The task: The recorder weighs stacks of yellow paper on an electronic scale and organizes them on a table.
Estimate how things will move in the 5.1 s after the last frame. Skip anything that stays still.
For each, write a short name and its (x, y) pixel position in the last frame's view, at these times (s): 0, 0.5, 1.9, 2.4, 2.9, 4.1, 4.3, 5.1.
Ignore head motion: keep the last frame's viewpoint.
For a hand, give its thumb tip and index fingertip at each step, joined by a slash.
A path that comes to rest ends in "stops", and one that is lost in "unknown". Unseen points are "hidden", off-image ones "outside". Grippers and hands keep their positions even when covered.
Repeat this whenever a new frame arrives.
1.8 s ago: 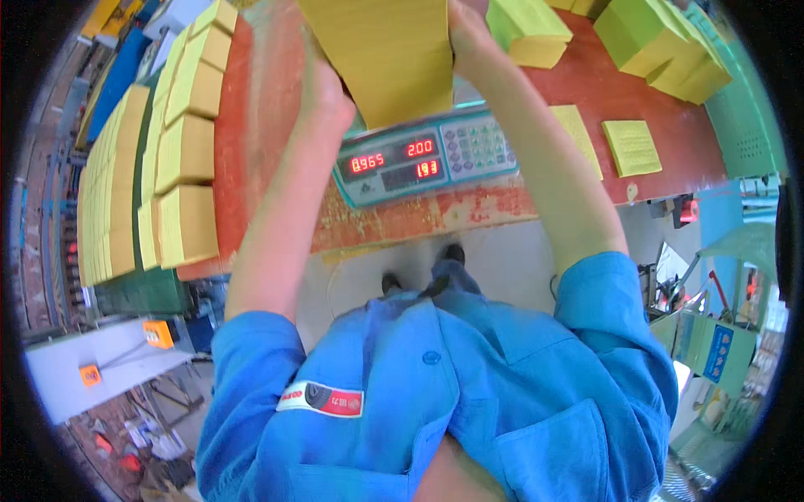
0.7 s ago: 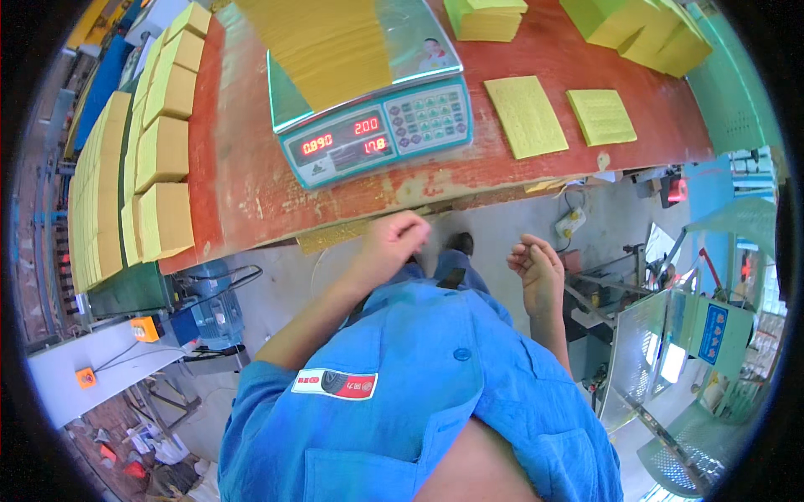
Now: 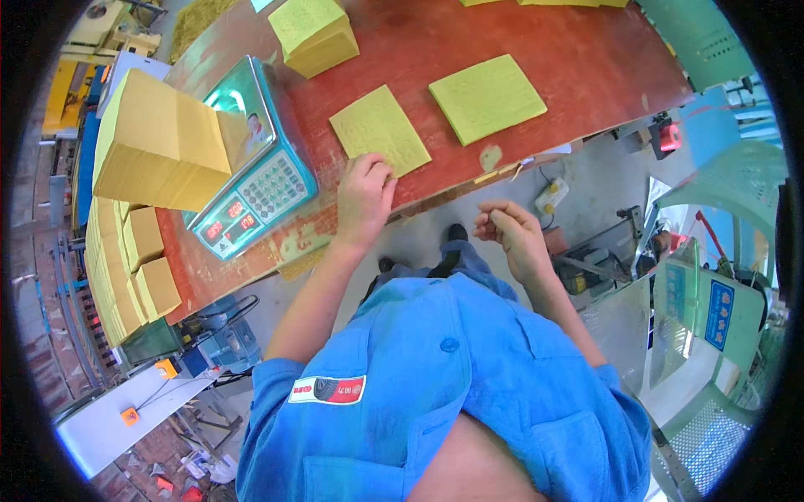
tall yellow paper stack: (161, 144) (161, 144) (161, 144) (161, 144) (200, 158) (317, 49) (514, 5) (566, 40)
thin yellow paper sheets: (381, 132) (381, 142) (131, 102) hidden hidden hidden hidden hidden
left hand: (393, 182)/(388, 173) (373, 194)/(370, 192) (106, 134)/(106, 151) (53, 133)/(68, 121) unknown
right hand: (496, 213)/(482, 209) (459, 176)/(441, 176) (126, 94)/(140, 66) (208, 27)/(217, 37) (194, 70)/(201, 85) (419, 75)/(420, 26) (588, 54)/(592, 24) (612, 65)/(625, 53)

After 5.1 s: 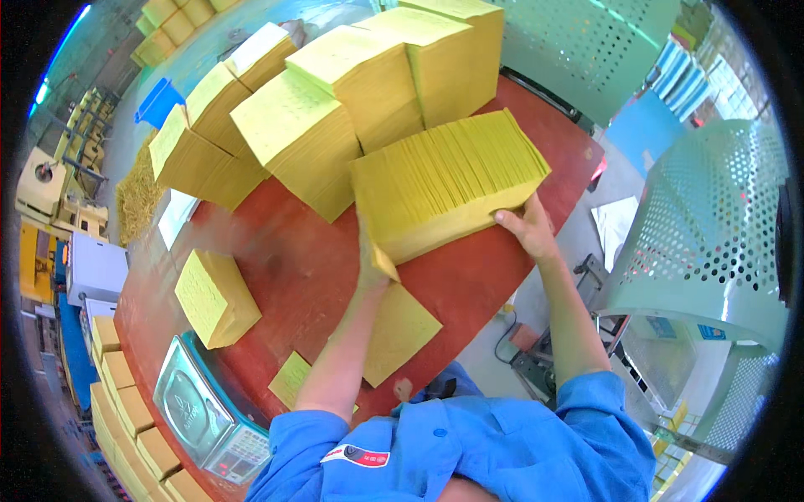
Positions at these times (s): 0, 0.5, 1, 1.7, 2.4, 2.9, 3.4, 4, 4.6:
tall yellow paper stack: (446, 186) (426, 213) (225, 250) (240, 222) (238, 226) (238, 226) (247, 234) (242, 198) (241, 211)
left hand: (361, 213)/(369, 204) (319, 220)/(315, 174) (166, 280)/(163, 261) (197, 237)/(193, 227) (197, 216)/(190, 194) (229, 234)/(199, 200) (244, 262)/(229, 189) (250, 216)/(235, 167) (232, 428)/(191, 410)
right hand: (496, 212)/(510, 173) (500, 225)/(486, 211) (277, 222)/(274, 230) (282, 211)/(284, 180) (261, 188)/(259, 180) (257, 187)/(260, 181) (302, 326)/(284, 310) (302, 276)/(276, 258) (317, 424)/(302, 420)

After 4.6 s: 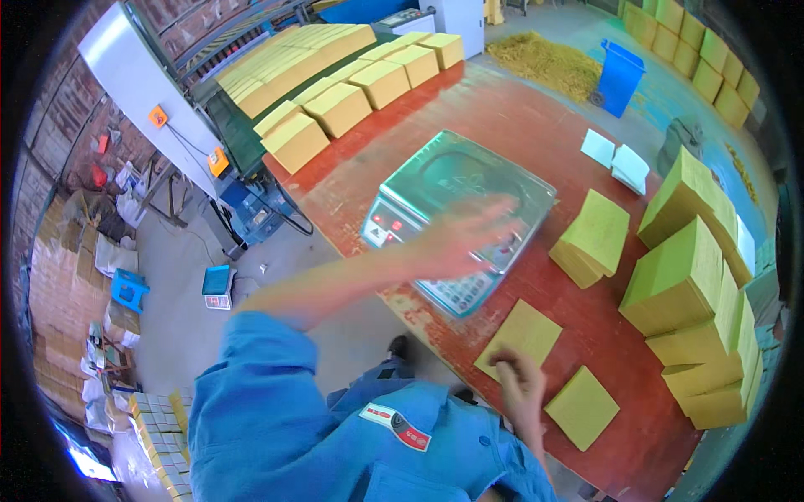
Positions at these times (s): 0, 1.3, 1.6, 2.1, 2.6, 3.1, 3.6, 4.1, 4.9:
yellow paper block: (298, 142) (301, 199) (440, 166) (471, 194) (464, 182) stops
yellow paper block: (338, 109) (338, 109) (338, 109) (338, 109) (347, 130) (318, 194) (294, 211) (445, 131) (465, 146)
left hand: (487, 269)/(519, 227) (276, 193)/(296, 188) (381, 155)/(420, 160) (363, 174)/(368, 182) (335, 146)/(346, 121) (288, 207)/(297, 204) (271, 216)/(291, 214) (406, 85)/(439, 95) (435, 88)/(460, 108)
right hand: (505, 365)/(506, 348) (289, 231)/(309, 210) (390, 181)/(415, 153) (438, 210)/(461, 180) (316, 190)/(325, 163) (322, 195)/(340, 181) (309, 215)/(336, 202) (502, 137)/(490, 147) (513, 161)/(509, 174)

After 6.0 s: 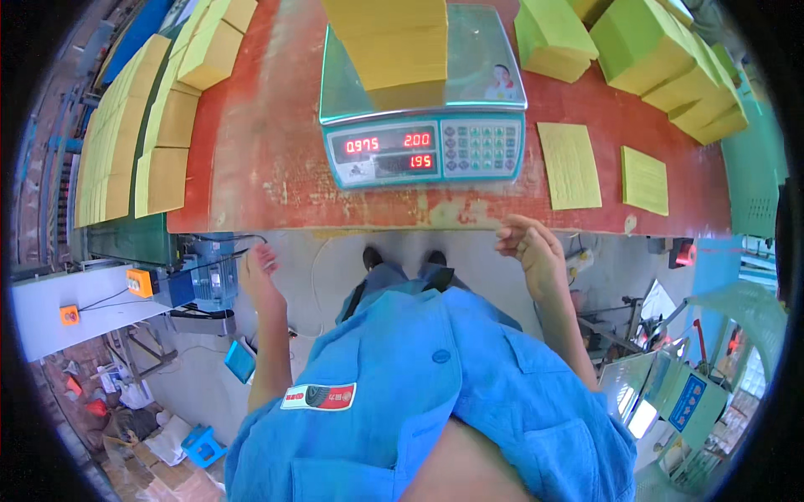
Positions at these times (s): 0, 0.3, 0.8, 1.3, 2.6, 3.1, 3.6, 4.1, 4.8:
small bundle of yellow sheets: (557, 25) (557, 25) (557, 25) (557, 25) (575, 39) outside outside outside hidden
left hand: (257, 246)/(256, 236) (281, 217)/(294, 213) (352, 175)/(364, 174) (579, 186)/(587, 176) (570, 73)/(573, 71) outside outside outside (162, 102)/(181, 107)
right hand: (529, 230)/(510, 217) (502, 231)/(485, 219) (472, 242)/(460, 229) (560, 253)/(547, 239) (598, 51)/(581, 54) outside outside outside (612, 76)/(601, 66)

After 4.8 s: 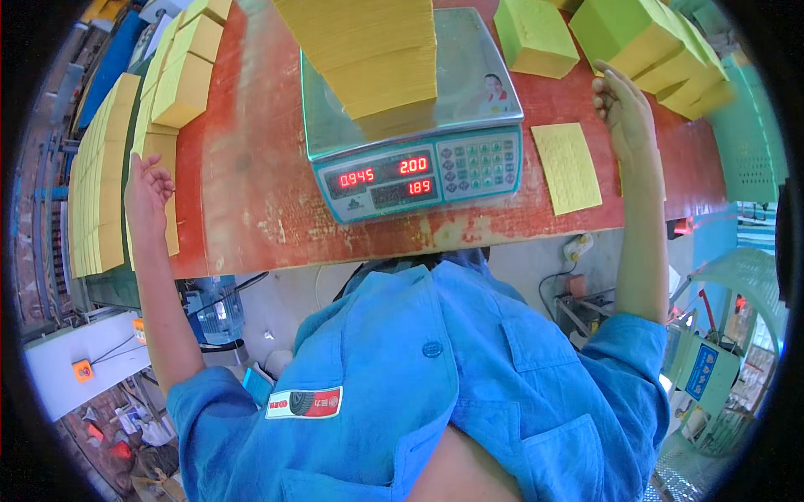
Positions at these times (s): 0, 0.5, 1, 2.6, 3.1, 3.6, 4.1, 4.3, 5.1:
yellow paper block: (383, 82) (383, 82) (383, 82) (644, 110) (706, 153) (713, 157) (721, 172) (718, 173) (719, 183)
yellow paper block: (358, 25) (358, 25) (358, 25) (587, 85) (683, 123) (691, 128) (712, 133) (717, 131) (737, 157)
left hand: (137, 155)/(158, 156) (150, 108)/(179, 107) outside (488, 51)/(493, 29) (657, 110)/(646, 90) (673, 120)/(662, 92) (723, 113)/(710, 103) (731, 120)/(718, 104) (741, 156)/(725, 152)
right hand: (608, 75)/(595, 64) (560, 55)/(544, 45) (533, 33)/(515, 29) (676, 176)/(673, 146) (708, 183)/(714, 171) (712, 182)/(716, 170) (723, 178)/(715, 169) (717, 176)/(707, 163) (702, 179)/(721, 197)

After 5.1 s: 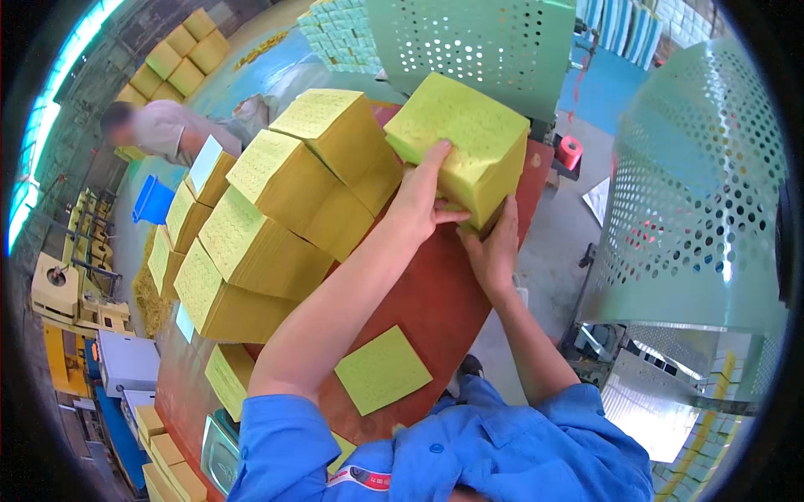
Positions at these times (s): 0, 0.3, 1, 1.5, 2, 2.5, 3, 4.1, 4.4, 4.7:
tall yellow paper stack: (226, 301) (226, 301) (226, 301) (224, 302) (241, 268) (253, 247) stops
yellow paper block: (484, 201) (459, 149) (414, 113) (413, 114) (411, 102) (414, 74) (416, 78) hidden hidden hidden
yellow paper block: (459, 136) (434, 95) (385, 75) (381, 72) (378, 63) (388, 46) (394, 46) hidden hidden hidden
left hand: (445, 145)/(446, 157) (423, 93)/(422, 107) (220, 378)/(209, 369) (276, 343)/(263, 330) (290, 306)/(273, 298) (304, 280)/(290, 278) (276, 376)/(232, 357) outside (161, 480)/(158, 474) (142, 422)/(135, 419)
right hand: (466, 231)/(510, 195) (457, 181)/(489, 146) (406, 147)/(431, 115) (407, 145)/(431, 112) (416, 137)/(426, 107) (413, 130)/(408, 125) (441, 137)/(442, 127) outside outside outside

